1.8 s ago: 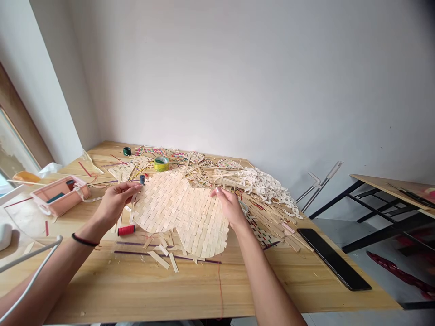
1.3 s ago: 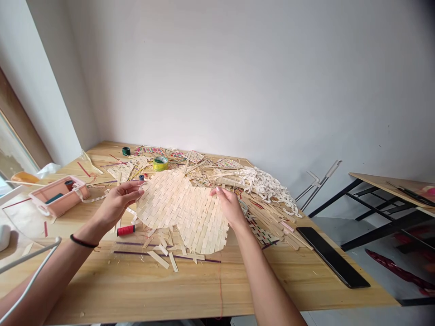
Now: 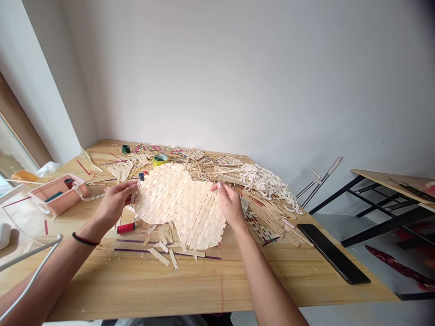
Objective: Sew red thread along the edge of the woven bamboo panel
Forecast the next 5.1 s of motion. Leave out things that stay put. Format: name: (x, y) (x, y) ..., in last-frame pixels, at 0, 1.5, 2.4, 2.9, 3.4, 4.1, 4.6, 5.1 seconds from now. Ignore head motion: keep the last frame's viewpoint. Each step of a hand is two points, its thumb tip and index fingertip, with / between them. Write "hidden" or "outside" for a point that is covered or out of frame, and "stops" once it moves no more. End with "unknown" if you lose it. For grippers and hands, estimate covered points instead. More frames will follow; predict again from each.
woven bamboo panel: (179, 205) (181, 206) (179, 204) (178, 204) (171, 209) (166, 258) (177, 285) (176, 284)
needle with red thread: (217, 187) (218, 187) (217, 186) (216, 187) (224, 185) (201, 195) (181, 204) (173, 207)
left hand: (141, 185)/(142, 186) (143, 191)/(143, 189) (139, 181)/(138, 186) (141, 187)/(137, 186) (139, 188)/(134, 186) (153, 199)/(149, 201) (171, 220)/(167, 222) (169, 216)/(166, 222)
right hand: (219, 182)/(212, 191) (219, 182)/(211, 192) (218, 183)/(211, 192) (218, 183)/(210, 192) (231, 177)/(222, 185) unknown

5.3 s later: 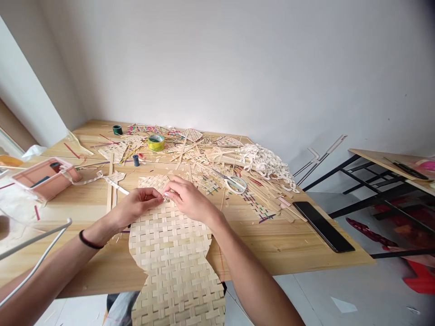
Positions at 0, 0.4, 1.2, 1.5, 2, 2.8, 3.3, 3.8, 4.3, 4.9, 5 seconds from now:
needle with red thread: (167, 195) (165, 197) (163, 200) (161, 201) (161, 201) (159, 202) (160, 203) (159, 201) (158, 202) (159, 197) (158, 197)
right hand: (166, 192)/(165, 198) (167, 195)/(165, 202) (163, 200)/(159, 192) (161, 201)/(162, 203) (160, 201)/(162, 203) (160, 202)/(163, 206) (161, 202)/(165, 207) (161, 200)/(164, 206) (158, 201)/(167, 207) (159, 195)/(162, 200) (158, 196)/(161, 199)

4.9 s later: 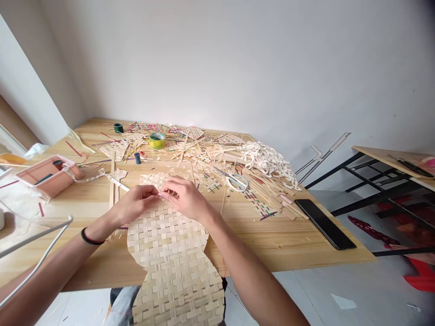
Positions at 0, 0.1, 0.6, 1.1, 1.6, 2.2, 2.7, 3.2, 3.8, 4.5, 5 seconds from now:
woven bamboo panel: (175, 261) (175, 261) (175, 261) (173, 258) (173, 257) (173, 257) (173, 252) (173, 253) (171, 257) stops
needle with red thread: (160, 194) (160, 194) (161, 193) (161, 192) (157, 194) (159, 193) (168, 183) (165, 188) (160, 194) stops
left hand: (164, 195)/(159, 204) (164, 195)/(159, 204) (163, 198)/(159, 204) (162, 193)/(156, 201) (159, 194)/(155, 200) (160, 193)/(155, 200) (159, 191)/(153, 197) (160, 191)/(156, 198) stops
right hand: (161, 192)/(163, 197) (160, 193)/(163, 196) (162, 192)/(171, 202) (162, 190)/(163, 195) (157, 191)/(167, 200) (160, 190)/(162, 197) (170, 182)/(171, 186) (166, 186)/(168, 191) (161, 191)/(163, 198) (165, 189)/(161, 193) (161, 190)/(162, 194)

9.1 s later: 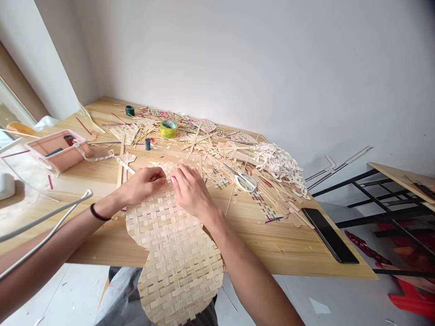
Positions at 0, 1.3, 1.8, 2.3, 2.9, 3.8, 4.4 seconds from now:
needle with red thread: (171, 178) (169, 180) (169, 180) (168, 180) (168, 180) (193, 160) (220, 150)
right hand: (173, 178)/(170, 182) (172, 179)/(169, 183) (170, 179)/(169, 184) (171, 180)/(168, 184) (170, 178)/(170, 184) (196, 159)/(195, 159) (222, 148)/(225, 155)

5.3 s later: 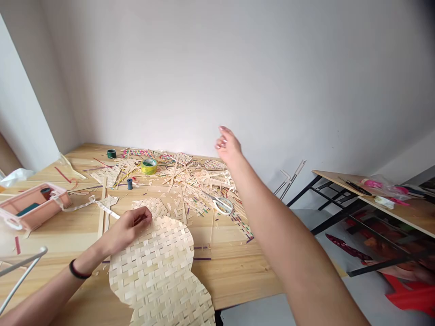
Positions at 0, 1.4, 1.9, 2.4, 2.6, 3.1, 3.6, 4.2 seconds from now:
woven bamboo panel: (160, 279) (157, 279) (155, 272) (158, 271) (160, 264) (148, 193) (173, 203) (176, 206)
needle with red thread: (220, 129) hidden hidden (212, 179) (168, 207) (172, 197) (158, 214) (156, 220)
left hand: (156, 217)/(147, 226) (152, 215)/(146, 222) (147, 209)/(140, 215) (148, 209)/(143, 215) (145, 206)/(140, 212) (116, 182)/(110, 186) (149, 207)/(145, 207) (158, 224)/(152, 220)

